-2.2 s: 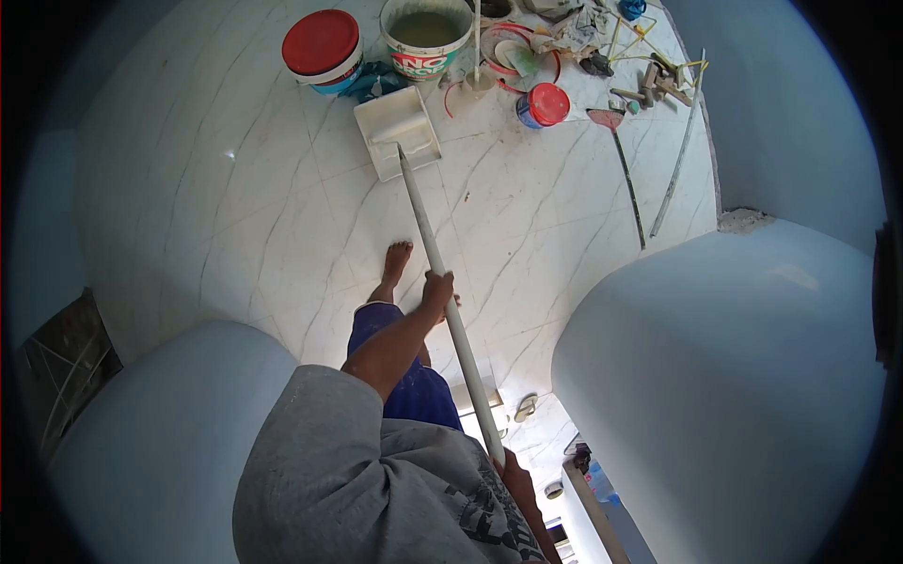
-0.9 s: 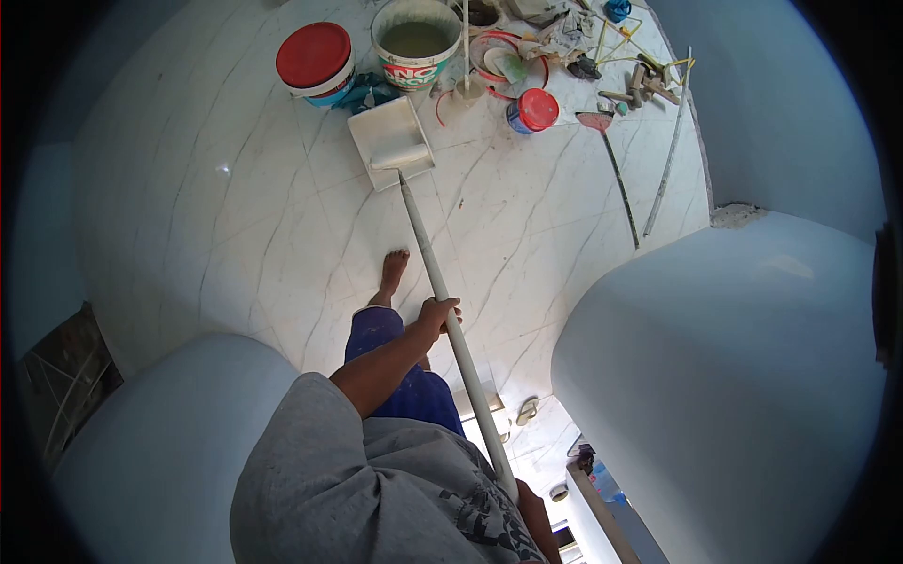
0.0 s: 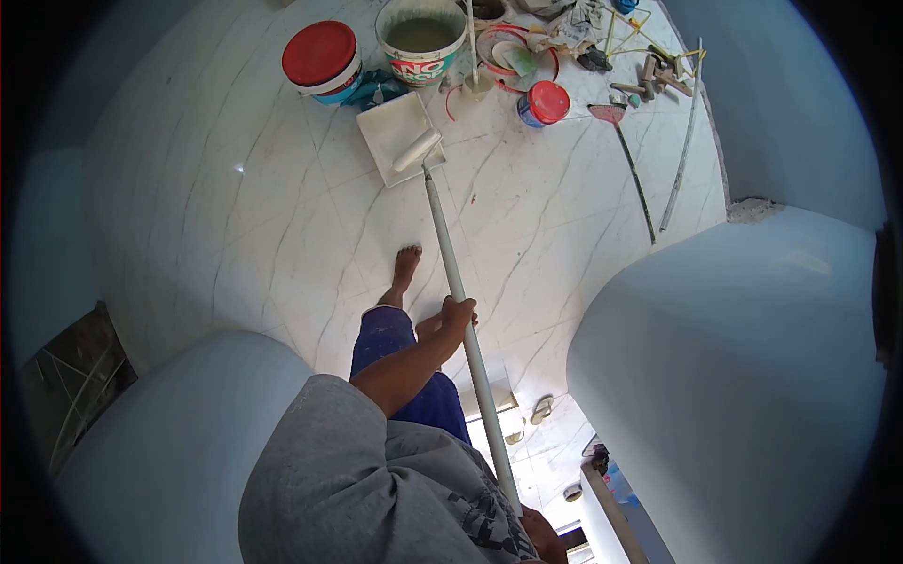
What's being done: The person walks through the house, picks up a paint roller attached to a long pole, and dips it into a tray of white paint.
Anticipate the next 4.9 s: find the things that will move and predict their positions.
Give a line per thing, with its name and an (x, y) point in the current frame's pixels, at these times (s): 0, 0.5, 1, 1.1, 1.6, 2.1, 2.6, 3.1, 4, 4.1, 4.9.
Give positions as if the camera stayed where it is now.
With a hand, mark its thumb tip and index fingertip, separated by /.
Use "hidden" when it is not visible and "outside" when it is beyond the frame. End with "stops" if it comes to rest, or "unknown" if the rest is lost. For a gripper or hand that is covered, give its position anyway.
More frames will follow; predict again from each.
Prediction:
paint roller on a long white pole: (454, 282) (462, 289) (461, 287) (461, 287) (456, 266) (449, 259) (447, 260) (450, 255) (447, 248) (443, 240) (453, 239)
left hand: (476, 302)/(467, 303) (480, 311)/(473, 311) (478, 308)/(478, 312) (482, 307)/(477, 311) (477, 291)/(460, 288) (470, 278)/(455, 276) (471, 281)/(456, 279) (474, 274)/(459, 271) (477, 274)/(461, 272) (473, 265)/(458, 263) (478, 260)/(463, 257)
right hand: (515, 517)/(505, 502) (529, 519)/(514, 516) (534, 506)/(520, 497) (535, 507)/(527, 497) (530, 470)/(533, 464) (526, 467)/(529, 460) (524, 469)/(526, 465) (532, 463)/(535, 461) (535, 464)/(540, 465) (534, 459)/(540, 461) (551, 441)/(551, 440)

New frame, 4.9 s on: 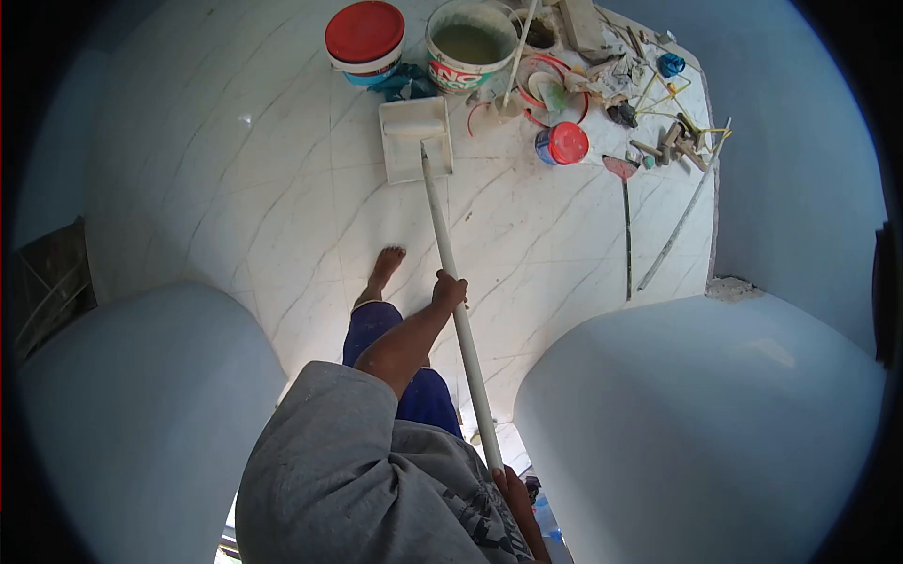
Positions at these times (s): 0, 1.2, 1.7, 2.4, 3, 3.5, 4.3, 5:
paint roller on a long white pole: (447, 259) (458, 287) (464, 302) (453, 269) (450, 269) (450, 264) (461, 297) (472, 343)
left hand: (464, 283)/(450, 276) (475, 304)/(460, 301) (481, 323)/(467, 319) (472, 292)/(457, 290) (468, 291)/(452, 284) (470, 282)/(453, 272) (474, 315)/(449, 297) (490, 359)/(464, 342)
right hand: (499, 471)/(498, 469) (516, 487)/(518, 481) (528, 502)/(527, 500) (510, 475)/(510, 484) (503, 482)/(509, 495) (496, 481)/(496, 474) (500, 484)/(510, 470) (520, 523)/(528, 508)

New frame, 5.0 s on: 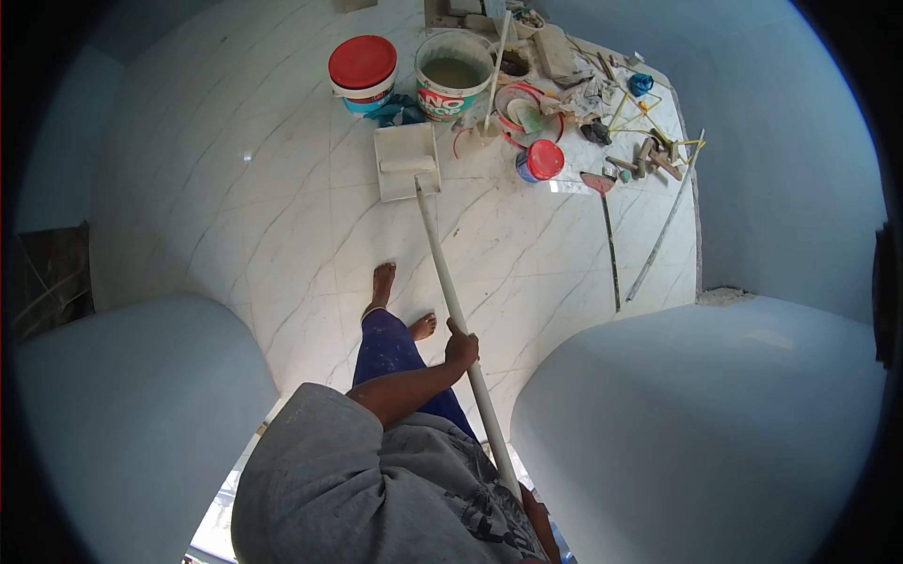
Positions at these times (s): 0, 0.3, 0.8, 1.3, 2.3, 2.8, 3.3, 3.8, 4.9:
paint roller on a long white pole: (454, 310) (448, 295) (447, 297) (446, 279) (453, 304) (464, 296) (508, 366) (502, 361) (490, 299)
left hand: (475, 335)/(449, 322) (469, 321)/(443, 308) (467, 325)/(441, 312) (464, 303)/(444, 294) (472, 329)/(446, 315) (480, 317)/(460, 306) (478, 299)/(465, 293) (476, 282)/(467, 280) (472, 247)/(464, 244)
right hand: (515, 497)/(523, 483) (502, 481)/(512, 466) (503, 487)/(510, 470) (497, 460)/(508, 446) (510, 491)/(520, 475) (589, 559)/(586, 535) outside outside outside

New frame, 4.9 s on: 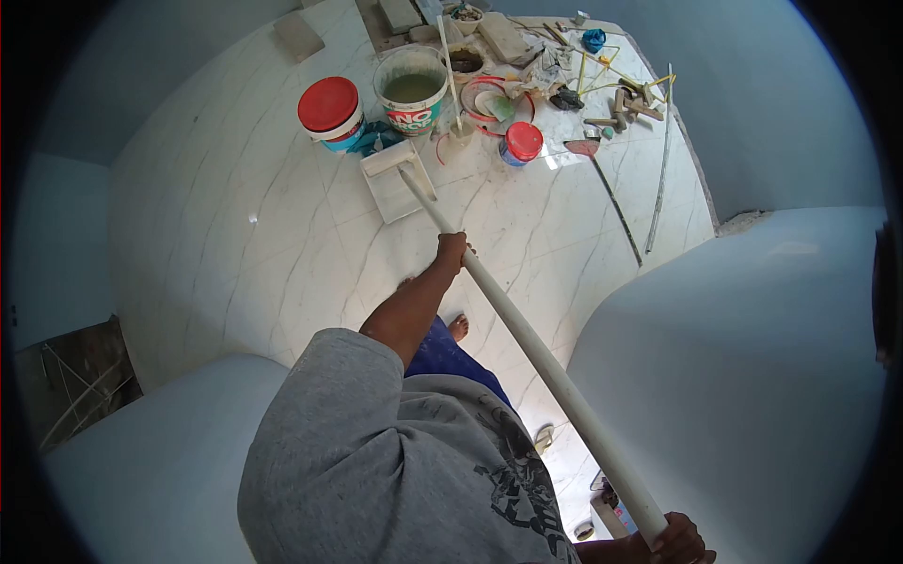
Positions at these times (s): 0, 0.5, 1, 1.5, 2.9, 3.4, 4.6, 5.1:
paint roller on a long white pole: (477, 271) (492, 291) (485, 282) (481, 276) hidden hidden (471, 271) (468, 264)
right hand: (686, 563)/outside outside outside outside unknown

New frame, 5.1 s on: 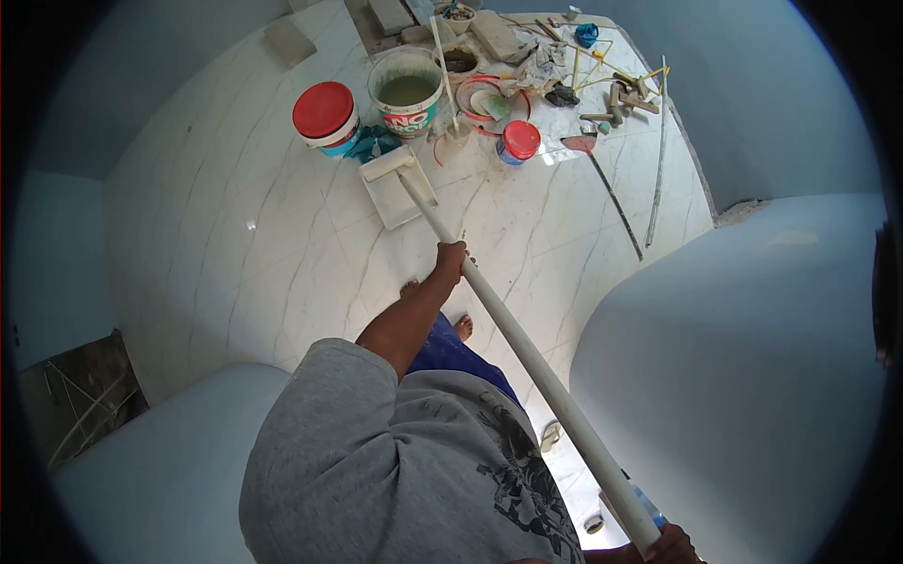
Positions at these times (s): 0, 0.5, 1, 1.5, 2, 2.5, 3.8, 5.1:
paint roller on a long white pole: (476, 279) (499, 325) (502, 333) (505, 342) (491, 351) (524, 364) (492, 361) (499, 354)
left hand: (466, 245)/(459, 244) (479, 272)/(473, 270) unknown

